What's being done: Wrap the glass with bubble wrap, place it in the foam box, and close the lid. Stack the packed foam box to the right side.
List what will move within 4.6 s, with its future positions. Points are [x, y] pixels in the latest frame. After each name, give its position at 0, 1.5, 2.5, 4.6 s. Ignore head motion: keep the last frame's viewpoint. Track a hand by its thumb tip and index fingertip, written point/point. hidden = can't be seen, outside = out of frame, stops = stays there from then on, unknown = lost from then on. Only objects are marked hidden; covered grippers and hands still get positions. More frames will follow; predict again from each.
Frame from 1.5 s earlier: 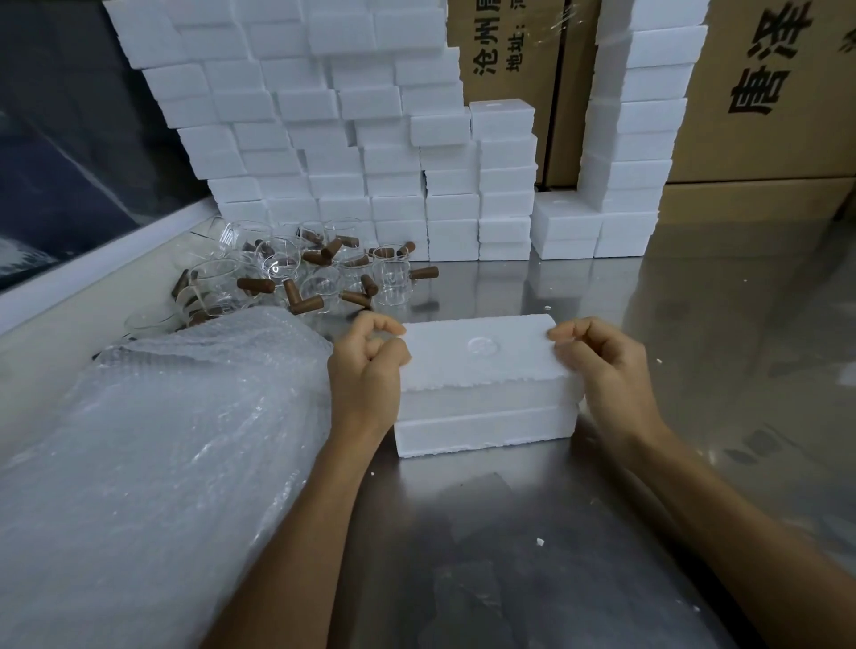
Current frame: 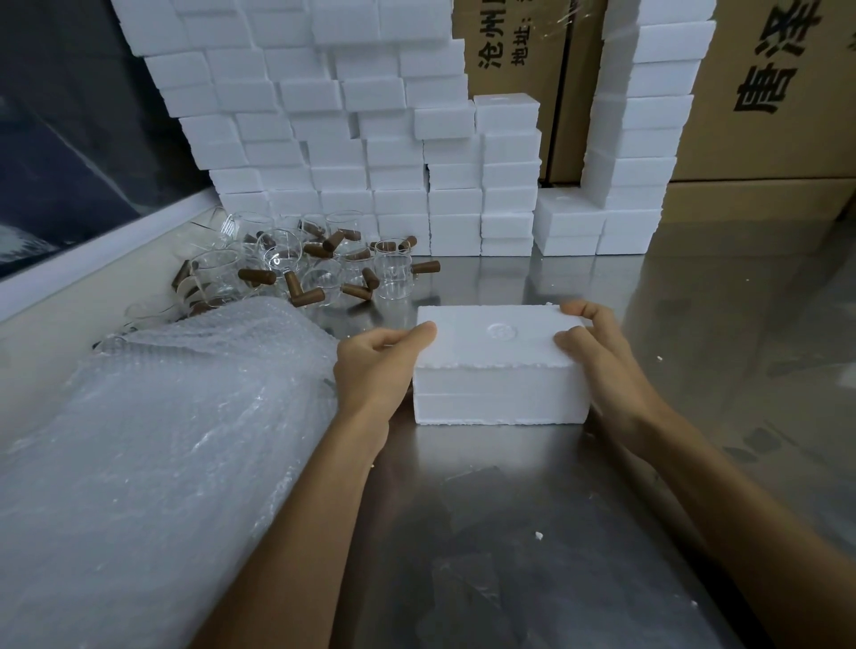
closed white foam box: [500, 364] [516, 330] [607, 211] [565, 173]
left hand: [431, 323]/[424, 337] [434, 280]/[418, 297] [465, 317]/[465, 329] [474, 317]/[476, 326]
right hand: [561, 333]/[554, 312] [587, 336]/[556, 329] [607, 215]/[601, 236] [583, 164]/[572, 189]

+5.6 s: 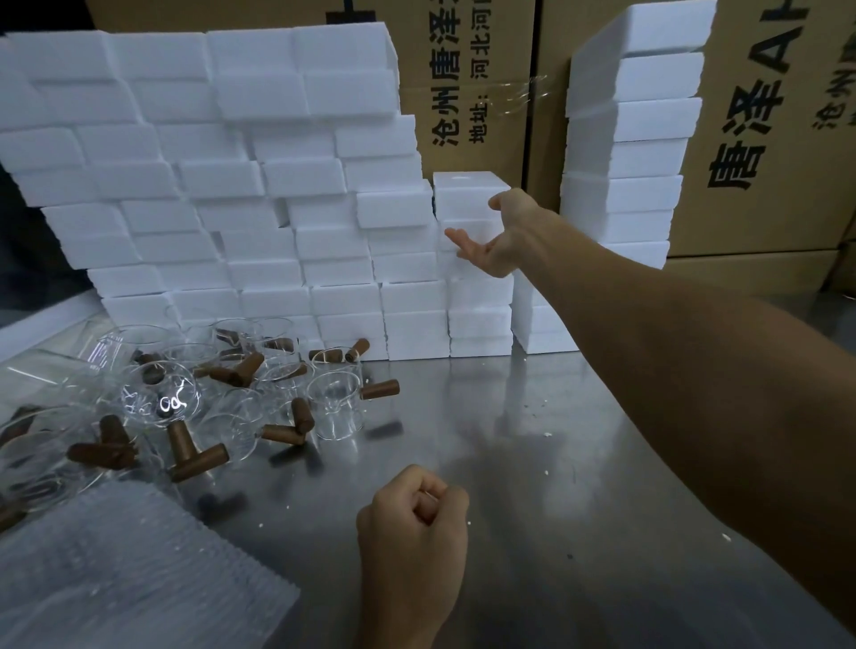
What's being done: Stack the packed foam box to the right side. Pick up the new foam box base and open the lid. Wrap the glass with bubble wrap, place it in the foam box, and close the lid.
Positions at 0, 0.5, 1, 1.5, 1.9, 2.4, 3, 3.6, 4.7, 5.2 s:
white foam box lid: [468, 195] [464, 198] [459, 193] [472, 185] [520, 223] [473, 574] [492, 575] [472, 607] [417, 590] [427, 615]
white foam box base: [463, 234] [463, 237] [459, 231] [470, 221] [512, 281] outside outside stops
glass cup with wooden handle: [338, 404] [338, 404] [338, 404] [338, 404] [338, 404] [338, 404] [338, 404] [338, 404] [338, 406] [375, 392]
left hand: [453, 498]/[451, 505] [454, 497]/[453, 501] [455, 498]/[452, 517] [451, 493]/[446, 511] [446, 487]/[446, 513] [348, 545]/[341, 536] [340, 573]/[382, 528] [371, 576]/[356, 587] [409, 546]/[370, 497] [396, 536]/[361, 493]
right hand: [474, 208]/[480, 239] [458, 184]/[474, 230] [465, 170]/[463, 227] [470, 159]/[481, 204] [531, 214]/[516, 293] [580, 505]/[586, 588] [617, 542]/[569, 500] [574, 565]/[572, 555] [376, 408]/[371, 358] [412, 393]/[418, 398]

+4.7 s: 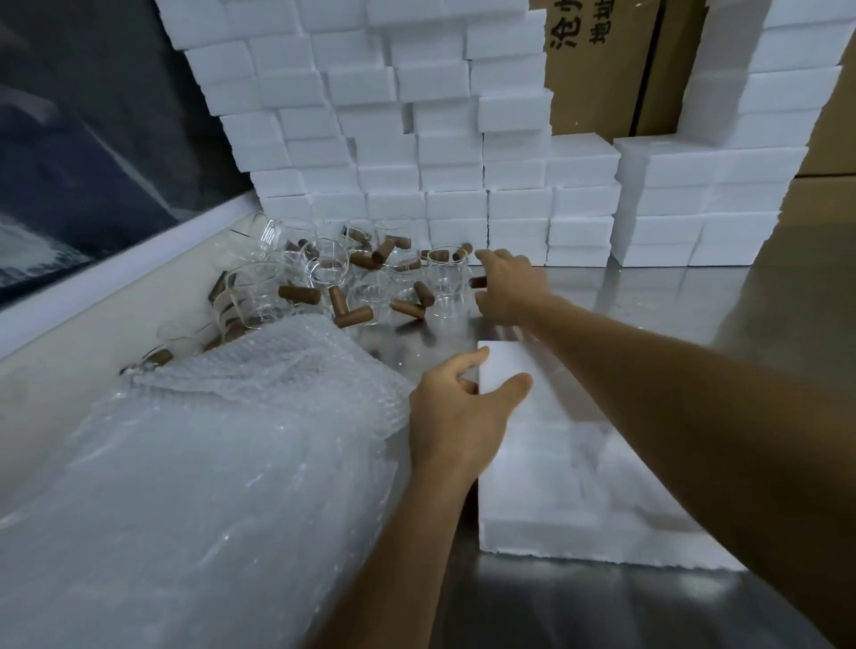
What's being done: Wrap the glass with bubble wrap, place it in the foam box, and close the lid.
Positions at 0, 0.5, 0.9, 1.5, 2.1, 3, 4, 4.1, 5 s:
white foam box lid: [542, 379] [554, 383] [613, 407] stops
glass cup with wooden handle: [452, 289] [490, 272] [618, 322] [634, 404] [678, 377] [668, 400] [692, 369] [695, 368] [766, 355]
bubble wrap sheet: [281, 372] [281, 372] [281, 372] [281, 372] [281, 372] [269, 366] [501, 322] [507, 345] [509, 325]
left hand: [522, 374]/[487, 345] [514, 364]/[482, 339] [450, 323]/[470, 370] [644, 440]/[614, 336] [603, 423]/[557, 305] [404, 406]/[405, 358] [457, 341]/[485, 334] [491, 378]/[514, 378] [486, 362]/[514, 319]
right hand: [483, 294]/[479, 254] [520, 277]/[524, 283] [662, 339]/[652, 347] [682, 418]/[666, 369] [677, 419]/[710, 317] [669, 443]/[689, 348] [673, 422]/[722, 339] [676, 421]/[728, 340] [679, 411]/[764, 407]

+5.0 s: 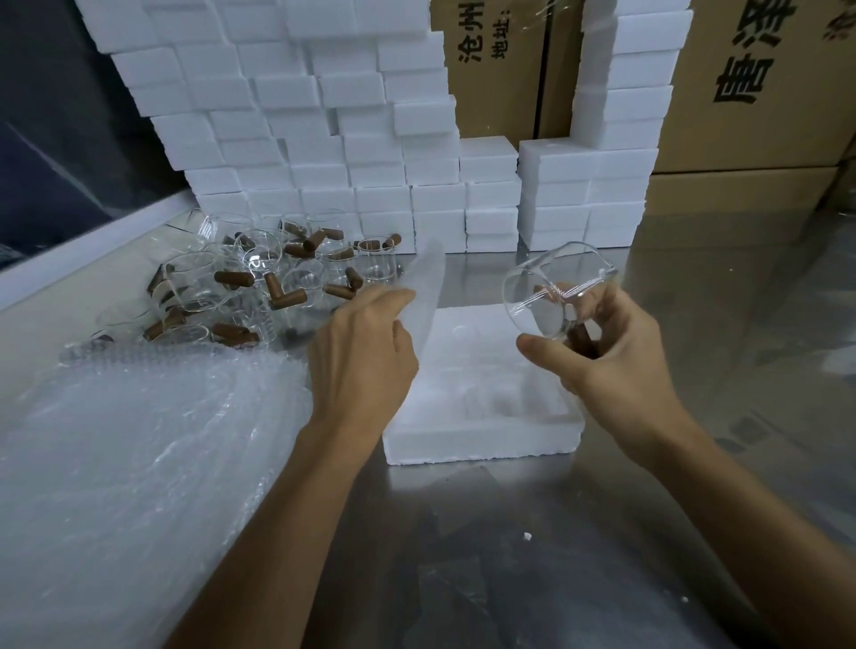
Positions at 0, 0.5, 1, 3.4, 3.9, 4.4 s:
glass cup with wooden handle: [558, 290] [458, 302] [490, 311] [508, 345] [473, 341] [454, 337]
bubble wrap sheet: [420, 297] [426, 246] [403, 263] [501, 341] [551, 369] [503, 342]
left hand: [388, 319]/[409, 284] [444, 360]/[451, 307] [452, 356]/[451, 243] [447, 308]/[430, 283] [514, 333]/[459, 302] [473, 311]/[447, 297]
right hand: [520, 341]/[572, 331] [522, 260]/[499, 322] [514, 282]/[464, 288] [530, 344]/[504, 320] unknown

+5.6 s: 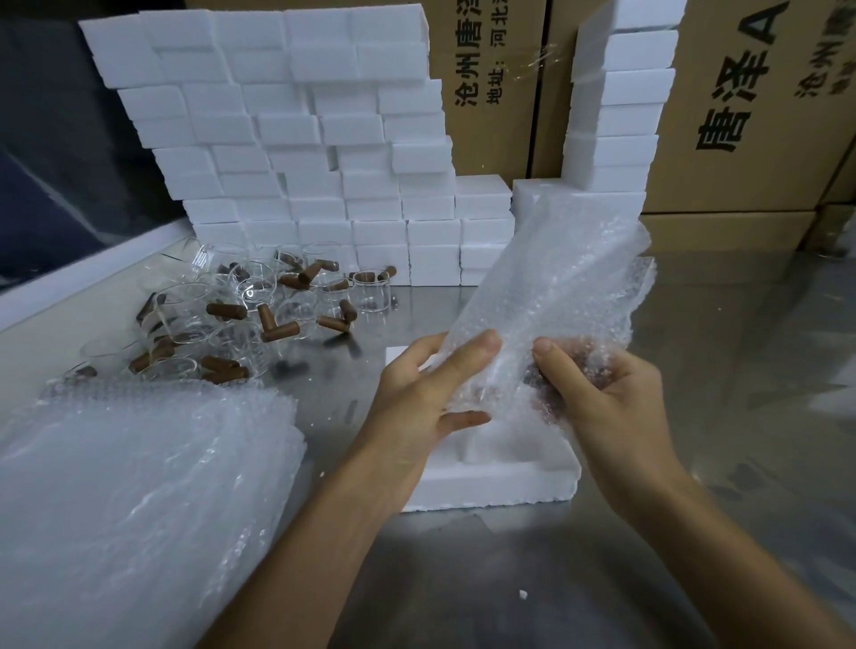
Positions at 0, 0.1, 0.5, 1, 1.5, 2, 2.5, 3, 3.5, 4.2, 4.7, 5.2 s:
glass cup with wooden handle: [498, 379] [487, 386] [475, 406] [472, 406] [456, 408] [465, 426] [496, 407] [530, 397] [532, 418] [531, 362] [489, 398] [479, 401]
bubble wrap sheet: [548, 308] [538, 316] [506, 341] [496, 341] [474, 329] [457, 378] [488, 386] [534, 391] [532, 411] [535, 360] [500, 392] [479, 395]
left hand: [499, 345]/[487, 337] [492, 330]/[488, 334] [426, 318]/[441, 339] [457, 327]/[460, 322] [391, 308]/[425, 306] [400, 304]/[436, 300] [433, 333]/[438, 301] [554, 417]/[539, 375] [582, 479]/[542, 452] [560, 412]/[517, 301] [517, 391]/[476, 382] [536, 437]/[489, 338]
right hand: [540, 341]/[534, 370] [531, 346]/[527, 378] [514, 357]/[518, 394] [505, 361]/[518, 409] [549, 342]/[598, 307] [505, 365]/[508, 416] [563, 335]/[597, 400] [595, 335]/[625, 393] [599, 333]/[604, 397] [609, 311]/[589, 371] [526, 370]/[517, 338] [504, 361]/[478, 384]

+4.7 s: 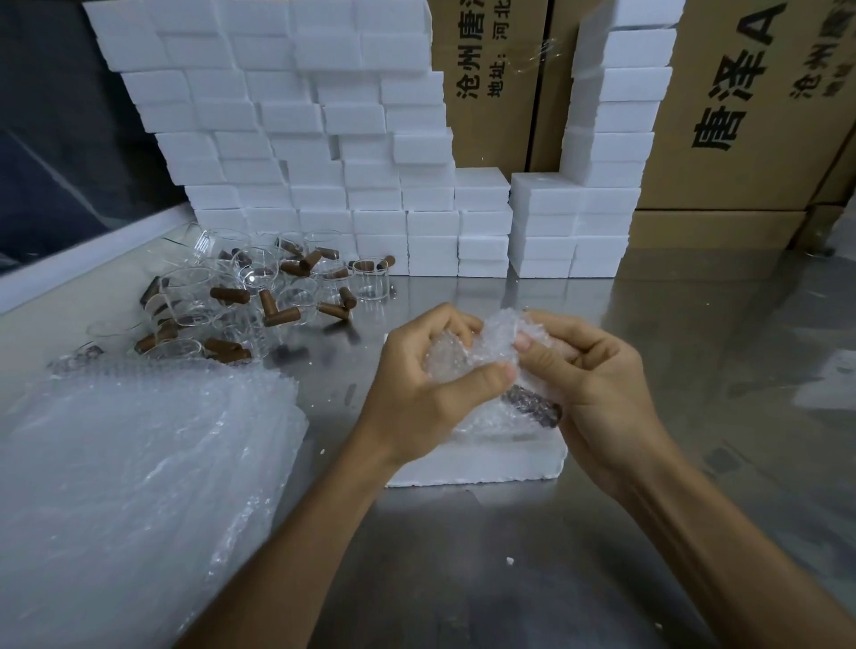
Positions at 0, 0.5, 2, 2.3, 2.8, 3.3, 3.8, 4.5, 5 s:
glass cup with wooden handle: [481, 377] [472, 380] [458, 375] [468, 360] [482, 353] [481, 347] [465, 363] [439, 399] [438, 403]
bubble wrap sheet: [492, 372] [472, 375] [460, 375] [471, 364] [490, 353] [486, 347] [469, 363] [443, 399] [442, 403]
left hand: [508, 370]/[470, 362] [524, 412]/[483, 322] [473, 297]/[461, 338] [444, 336]/[490, 333] [478, 345]/[472, 332] [480, 390]/[463, 307] [469, 369]/[434, 316] [441, 423]/[411, 379] [441, 433]/[403, 387]
right hand: [517, 352]/[509, 324] [497, 343]/[472, 364] [440, 428]/[465, 332] [466, 402]/[498, 329] [503, 359]/[504, 333] [530, 341]/[517, 328] [513, 360]/[504, 345] [476, 390]/[463, 375] [487, 403]/[487, 386]

